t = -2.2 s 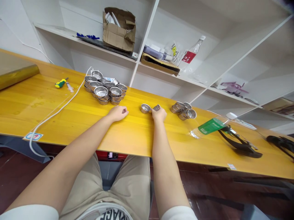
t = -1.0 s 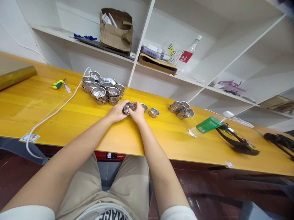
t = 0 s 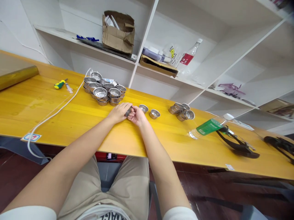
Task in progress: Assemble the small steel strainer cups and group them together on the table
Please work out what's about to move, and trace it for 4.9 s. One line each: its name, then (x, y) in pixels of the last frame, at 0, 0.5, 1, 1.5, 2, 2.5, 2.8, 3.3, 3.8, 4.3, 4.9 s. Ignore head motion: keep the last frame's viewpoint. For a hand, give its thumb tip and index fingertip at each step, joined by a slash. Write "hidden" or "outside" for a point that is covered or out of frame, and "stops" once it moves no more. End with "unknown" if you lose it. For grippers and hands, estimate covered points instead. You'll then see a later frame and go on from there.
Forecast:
left hand: (129, 114)/(133, 106) (129, 116)/(127, 105) (126, 114)/(126, 106) (125, 114)/(126, 106) (129, 116)/(128, 104) (130, 119)/(131, 107) (129, 119)/(131, 107) (128, 119)/(130, 106) (129, 119)/(130, 109) stops
right hand: (131, 106)/(134, 110) (140, 100)/(139, 106) (134, 108)/(132, 111) (132, 111)/(131, 114) (137, 104)/(135, 108) (132, 106)/(130, 109) (131, 107)/(128, 110) (131, 110)/(127, 109) stops

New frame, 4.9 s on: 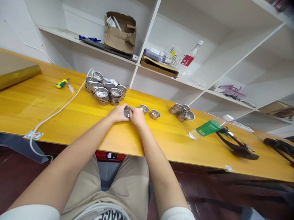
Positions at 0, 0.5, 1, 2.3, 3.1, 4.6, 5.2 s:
small steel strainer cup: (127, 112) (127, 112) (127, 112) (128, 112) (128, 111) hidden (110, 107)
small steel strainer cup: (144, 109) (144, 109) (144, 109) (144, 109) (144, 109) (141, 109) (129, 106)
left hand: (129, 119)/(129, 108) (129, 119)/(129, 109) (129, 118)/(129, 109) (129, 116)/(130, 109) (126, 112)/(129, 105) (122, 113)/(126, 110) (127, 113)/(130, 100)
right hand: (130, 110)/(127, 109) (131, 111)/(128, 112) (131, 110)/(130, 109) (129, 109)/(135, 112) (126, 108)/(134, 112) (138, 112)/(137, 109) (125, 110)/(125, 111)

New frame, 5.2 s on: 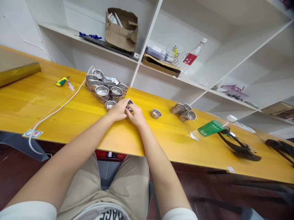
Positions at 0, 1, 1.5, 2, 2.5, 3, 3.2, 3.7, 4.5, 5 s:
small steel strainer cup: (130, 105) (131, 109) (129, 111) (131, 109) (131, 112) (130, 112) (130, 111) (129, 110) (130, 112) (132, 112)
left hand: (127, 112)/(130, 99) (130, 116)/(135, 104) (128, 116)/(133, 106) (131, 114)/(133, 105) (133, 118)/(132, 108) (131, 117)/(133, 107) (131, 117)/(133, 106) (134, 110)/(125, 110) (133, 117)/(132, 109) (131, 118)/(135, 109)
right hand: (126, 109)/(126, 110) (133, 106)/(131, 104) (130, 104)/(133, 112) (134, 101)/(138, 109) (139, 103)/(138, 108) (136, 111)/(136, 113) (138, 109)/(139, 111) (139, 110)/(140, 113) (137, 115)/(138, 116) (139, 109)/(138, 107)

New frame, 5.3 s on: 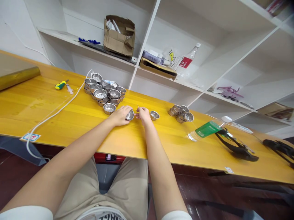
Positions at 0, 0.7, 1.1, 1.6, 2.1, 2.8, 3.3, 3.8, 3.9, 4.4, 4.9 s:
left hand: (128, 120)/(133, 111) (128, 120)/(132, 108) (129, 120)/(132, 107) (130, 120)/(131, 109) (131, 120)/(131, 109) (129, 120)/(133, 110) (129, 119)/(134, 108) (133, 123)/(133, 111) (133, 124)/(133, 112) (134, 124)/(133, 112) (133, 121)/(131, 110)
right hand: (138, 108)/(138, 109) (141, 103)/(142, 109) (138, 103)/(140, 109) (137, 103)/(140, 110) (136, 104)/(139, 110) (133, 106)/(137, 112) (131, 107)/(137, 114) (132, 110)/(136, 114) (132, 111)/(136, 114) (131, 111)/(135, 114) (130, 109)/(133, 113)

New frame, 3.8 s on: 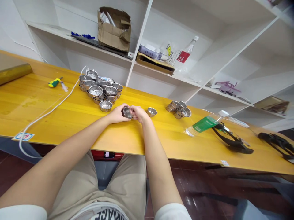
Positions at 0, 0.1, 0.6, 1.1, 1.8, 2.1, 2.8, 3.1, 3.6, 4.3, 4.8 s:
small steel strainer cup: (128, 112) (128, 112) (127, 112) (127, 111) (126, 111) (124, 110) (124, 112) (125, 110) (127, 110) (109, 100) (109, 102)
left hand: (130, 120)/(130, 108) (130, 120)/(130, 109) (130, 121)/(130, 109) (130, 118)/(128, 107) (129, 118)/(129, 106) (126, 114)/(127, 107) (122, 112)/(127, 105) (122, 111)/(125, 105) (130, 116)/(130, 102) (112, 104)/(110, 100) (113, 107)/(110, 105)
right hand: (128, 107)/(133, 111) (128, 108)/(133, 111) (128, 108)/(132, 111) (127, 106)/(130, 110) (125, 108)/(132, 110) (123, 107)/(130, 111) (123, 109)/(129, 111) (125, 108)/(131, 110) (126, 104)/(132, 108) (130, 101)/(134, 106) (133, 101)/(136, 106)

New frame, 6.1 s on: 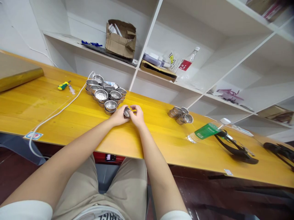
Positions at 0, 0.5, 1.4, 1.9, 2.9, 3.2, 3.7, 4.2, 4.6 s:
right hand: (129, 111)/(129, 109) (131, 114)/(131, 111) (133, 106)/(136, 112) (138, 103)/(137, 109) (131, 108)/(130, 113) stops

